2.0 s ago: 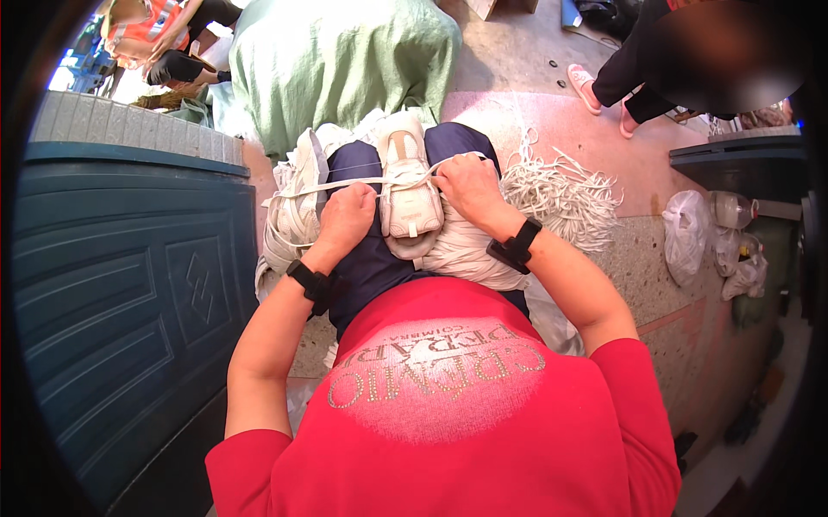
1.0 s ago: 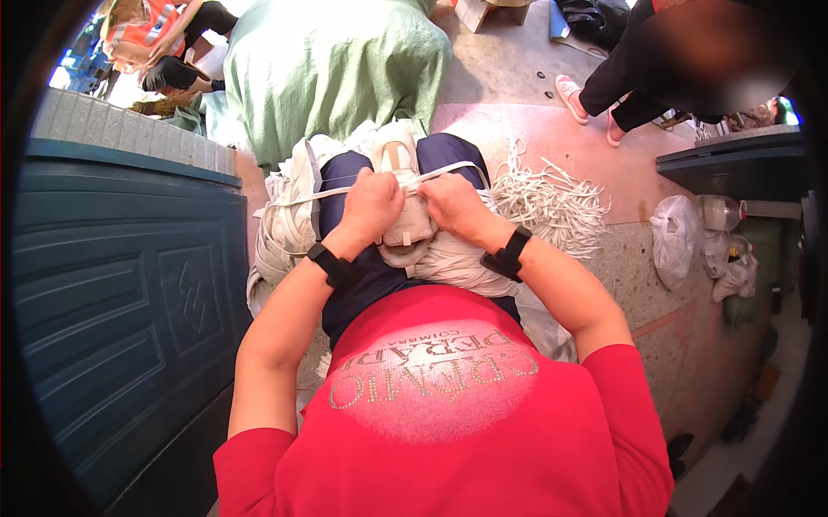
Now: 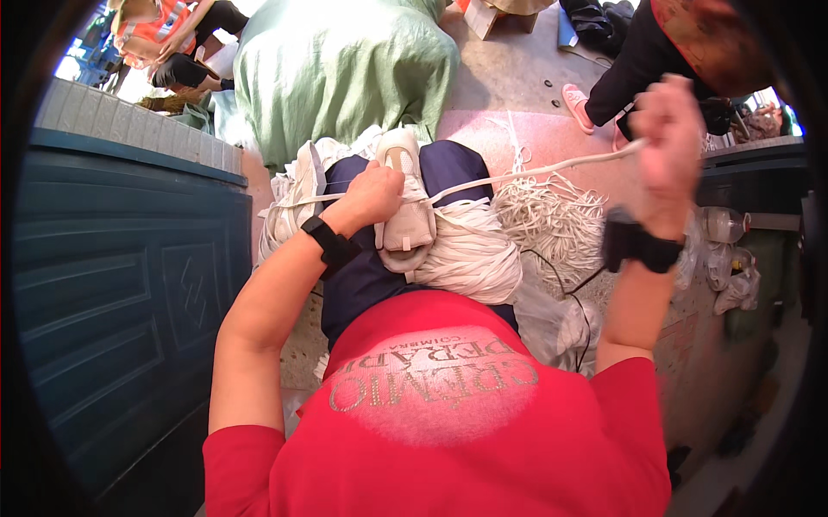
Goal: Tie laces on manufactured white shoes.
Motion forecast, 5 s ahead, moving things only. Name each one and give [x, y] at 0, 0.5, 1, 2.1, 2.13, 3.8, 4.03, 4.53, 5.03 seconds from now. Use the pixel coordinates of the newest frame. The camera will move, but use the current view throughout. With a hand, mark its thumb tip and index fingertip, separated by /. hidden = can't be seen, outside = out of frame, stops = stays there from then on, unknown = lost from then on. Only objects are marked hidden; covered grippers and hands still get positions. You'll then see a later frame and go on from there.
white shoelace: [430, 199] [418, 198] [392, 195] [432, 202] [434, 204] [410, 198] [411, 197] [405, 197] [402, 195]
left hand: [397, 197]/[395, 192] [407, 196]/[393, 198] [340, 211]/[338, 209] [396, 166]/[394, 192] [368, 143]/[368, 172] [386, 214]/[384, 215] [385, 215]/[381, 215] [393, 208]/[392, 206] [394, 207]/[392, 192]
right hand: [667, 86]/[676, 112] [411, 243]/[416, 243] [389, 218]/[395, 213] [716, 69]/[717, 80] [664, 63]/[660, 67] [449, 208]/[460, 213] [447, 208]/[458, 212] [416, 215]/[418, 195] [416, 208]/[412, 193]

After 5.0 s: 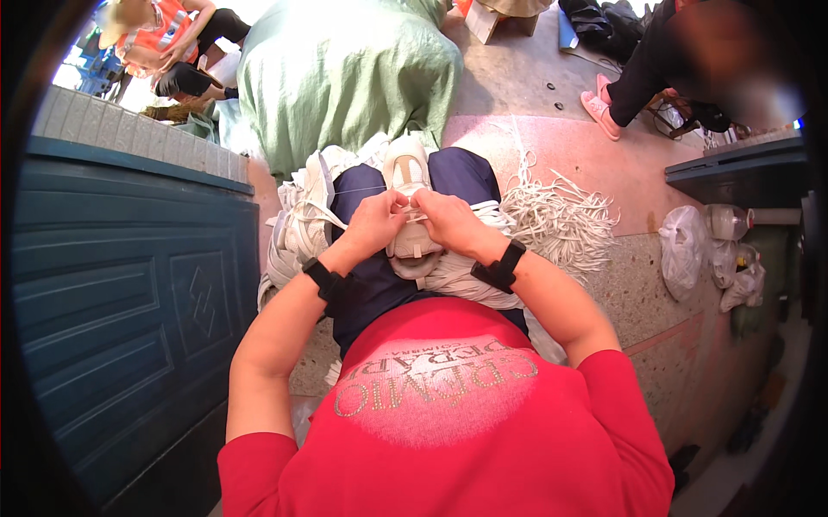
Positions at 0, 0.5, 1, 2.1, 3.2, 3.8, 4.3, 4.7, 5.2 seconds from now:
white sneaker: [410, 207] [413, 210] [409, 207] [423, 195] [415, 211] stops
white shoelace: [410, 203] [415, 202] [411, 208] [428, 189] [407, 217] [407, 211] [412, 207] stops
left hand: [403, 215]/[401, 200] [407, 207]/[396, 211] [417, 244]/[404, 252] [401, 197]/[405, 189] [122, 264]/[127, 259] [336, 197]/[327, 181] [393, 211]/[386, 209] [400, 226]/[396, 218] [403, 230]/[398, 221]
right hand: [425, 216]/[421, 201] [444, 187]/[442, 196] [430, 214]/[429, 215] [432, 223]/[430, 219] [645, 206]/[643, 208] [428, 222]/[436, 207] [425, 212]/[436, 210] stops

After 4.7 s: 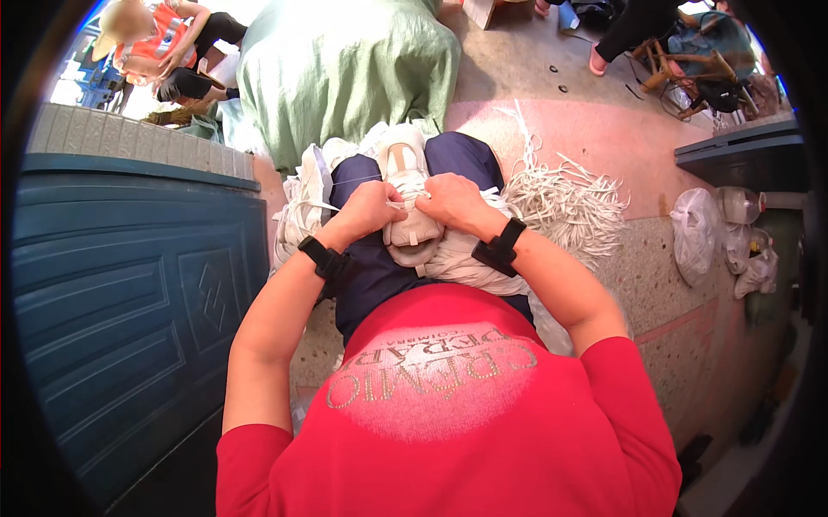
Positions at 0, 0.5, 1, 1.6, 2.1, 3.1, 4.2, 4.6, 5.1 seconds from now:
white shoelace: [410, 191] [410, 189] [407, 193] [407, 202] [409, 199] [409, 196] [412, 189] [411, 185] [437, 204]
left hand: [399, 215]/[395, 207] [401, 218]/[397, 209] [400, 207]/[391, 212] [116, 130]/[126, 126] [340, 202]/[346, 204] [388, 216]/[379, 210] [421, 163]/[418, 147] [419, 148]/[415, 133] [392, 176]/[392, 154]
right hand: [423, 200]/[433, 197] [420, 200]/[432, 197] [415, 198]/[431, 201] [468, 176]/[469, 180] [448, 199]/[452, 198] [434, 207]/[447, 201] [438, 210]/[434, 205] [428, 205]/[422, 199] [698, 78]/[687, 97]

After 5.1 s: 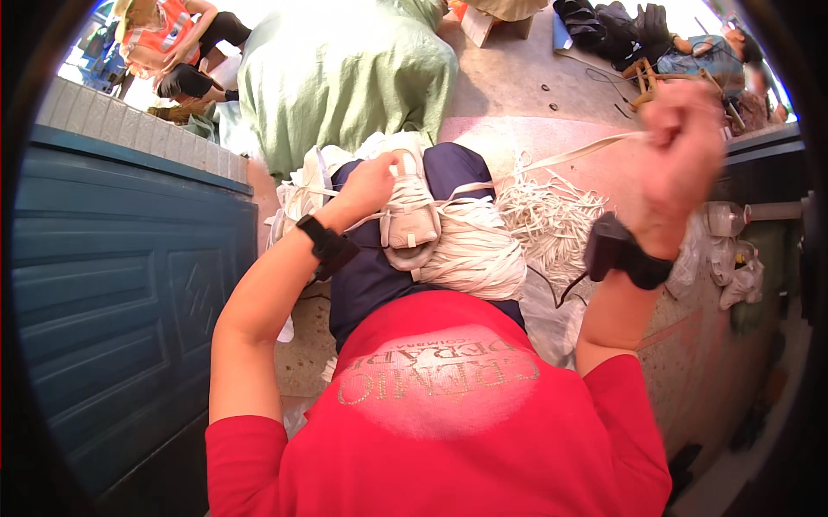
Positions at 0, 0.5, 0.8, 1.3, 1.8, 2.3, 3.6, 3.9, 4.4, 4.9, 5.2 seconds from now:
white sneaker: [408, 207] [405, 200] [397, 198] [394, 185] [397, 191] stops
white shoelace: [433, 203] [403, 192] [391, 201] [390, 192] [391, 199] [389, 201] [391, 208] stops
left hand: [385, 181]/[386, 159] [379, 200]/[381, 185] [374, 211]/[370, 211] [372, 208]/[368, 209] [371, 210]/[367, 210] [373, 214]/[371, 214] [373, 216]/[374, 213] [374, 213]/[374, 210] [362, 206]/[365, 199] [338, 205]/[342, 196] [336, 203]/[341, 196]
right hand: [676, 83]/[666, 99] [397, 224]/[399, 221] [386, 235]/[387, 231] [377, 224]/[380, 217] [400, 252]/[414, 248] [397, 251]/[403, 248] [402, 245]/[408, 248] stops

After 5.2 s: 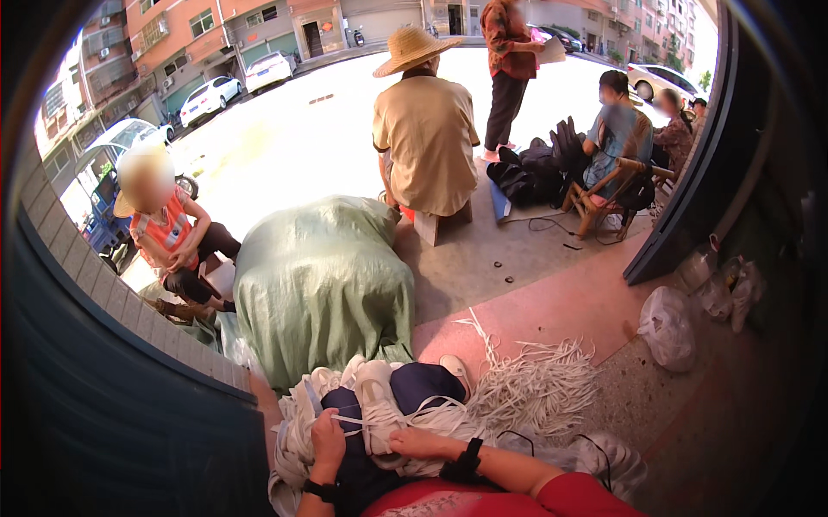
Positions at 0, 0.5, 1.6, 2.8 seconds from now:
white shoelace: [379, 420] [384, 423] [418, 419] [377, 420]
left hand: [332, 421]/[335, 415] [337, 423]/[342, 420] [364, 429]/[361, 424] [387, 421]/[394, 416]
right hand: [392, 448]/[396, 448] [452, 401]/[460, 415] [597, 391]/[584, 400] [488, 321]/[505, 346]

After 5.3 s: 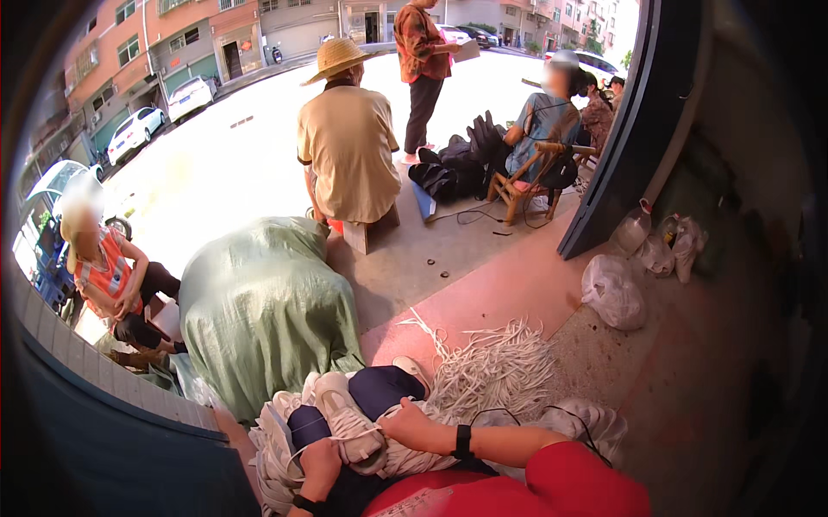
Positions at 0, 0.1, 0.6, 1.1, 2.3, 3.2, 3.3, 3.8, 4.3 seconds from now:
white shoelace: [354, 433] [354, 431] [349, 425] [362, 421] [353, 407] [361, 415] stops
left hand: [336, 445]/[331, 452] [338, 446]/[330, 451] [344, 454]/[339, 453] [355, 431]/[357, 430] [357, 410]/[354, 418] [358, 419]/[354, 416] [363, 421]/[358, 417] [358, 419]/[358, 424] [358, 420]/[359, 425]
right hand: [392, 430]/[392, 429] [398, 426]/[396, 425] [383, 395]/[373, 382] [386, 399]/[374, 386] [397, 404]/[393, 400] [470, 301]/[463, 300] [486, 296]/[477, 294] [390, 425]/[388, 425] [378, 424]/[380, 424]

